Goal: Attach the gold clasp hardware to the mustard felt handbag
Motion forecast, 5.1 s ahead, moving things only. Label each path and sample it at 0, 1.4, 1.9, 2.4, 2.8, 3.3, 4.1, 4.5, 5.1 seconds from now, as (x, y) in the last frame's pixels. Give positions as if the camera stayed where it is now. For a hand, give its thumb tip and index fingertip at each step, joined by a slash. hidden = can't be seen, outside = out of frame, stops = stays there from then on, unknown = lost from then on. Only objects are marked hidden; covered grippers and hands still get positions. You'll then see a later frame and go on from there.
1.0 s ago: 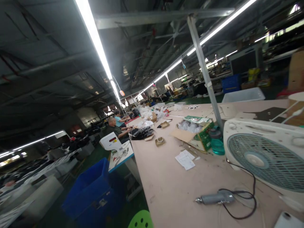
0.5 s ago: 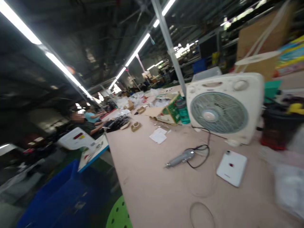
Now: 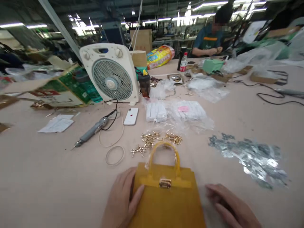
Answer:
mustard handbag panel with clasp straps: (167, 201) outside (241, 185) (225, 160) (241, 203) outside (219, 216) (214, 212) outside
plain mustard handbag panel: hidden (284, 169) (277, 111) (247, 113) (252, 118) stops
small gold strap fitting: hidden hidden hidden hidden hidden hidden hidden (181, 167) (192, 187)
left hand: (139, 186)/(137, 170) outside/(228, 185) unknown

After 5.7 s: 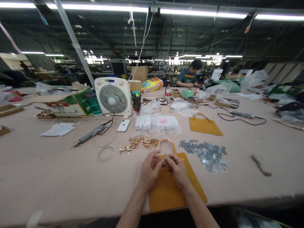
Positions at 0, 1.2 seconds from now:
left hand: (162, 162)/(160, 152) (164, 164)/(164, 159)

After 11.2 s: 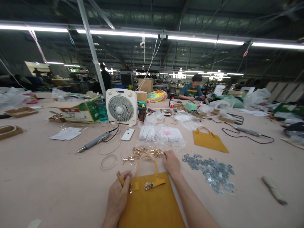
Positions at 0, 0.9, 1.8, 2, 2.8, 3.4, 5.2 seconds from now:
mustard handbag panel with clasp straps: (150, 203) (151, 208) (161, 201) (176, 200) (169, 200) (168, 205) (157, 184)
small gold strap fitting: (131, 189) (130, 191) (141, 182) (143, 182) (152, 181) stops
small gold strap fitting: hidden (163, 154) (180, 167) (188, 164) (183, 163) (185, 165) hidden
left hand: (129, 176)/(130, 173) (129, 178)/(131, 176) (138, 171)/(138, 167) (157, 163)/(151, 151) (183, 169)/(181, 161) (180, 171)/(179, 161) (195, 176)/(198, 174)
right hand: (164, 155)/(163, 155) (163, 157)/(163, 155) (180, 170)/(181, 165) (188, 167)/(188, 162) (186, 166)/(184, 164) (187, 165)/(186, 163) unknown

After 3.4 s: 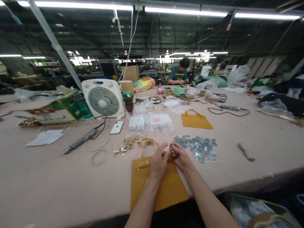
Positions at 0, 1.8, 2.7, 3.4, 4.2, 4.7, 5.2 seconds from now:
mustard handbag panel with clasp straps: (158, 184) (145, 169) (161, 186) (160, 178) (162, 179) (166, 185) (168, 183)
small gold strap fitting: (171, 147) hidden (172, 159) (169, 156) (171, 158) hidden hidden
left hand: (167, 153)/(166, 144) (180, 155)/(183, 152) (172, 167)/(162, 155) (170, 160)/(163, 155) (169, 160)/(163, 154) (163, 162)/(160, 151) unknown

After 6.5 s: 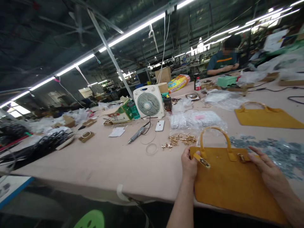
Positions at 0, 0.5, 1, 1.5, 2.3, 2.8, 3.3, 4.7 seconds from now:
mustard handbag panel with clasp straps: (230, 181) (211, 176) (212, 178) (212, 178) (211, 185) (216, 184) (216, 187) (214, 179)
left hand: (200, 153)/(196, 148) (180, 152)/(173, 148) (171, 150)/(168, 148) (166, 151)/(168, 149) (197, 164)/(197, 159) (198, 170)/(201, 164) (196, 170)/(198, 165) (196, 168)/(198, 164)
right hand: (249, 155)/(248, 148) (260, 152)/(257, 148) (287, 148)/(281, 145) (286, 148)/(283, 145) (187, 142)/(182, 138) (196, 150)/(192, 148) (190, 145)/(185, 139) (177, 150)/(176, 154)

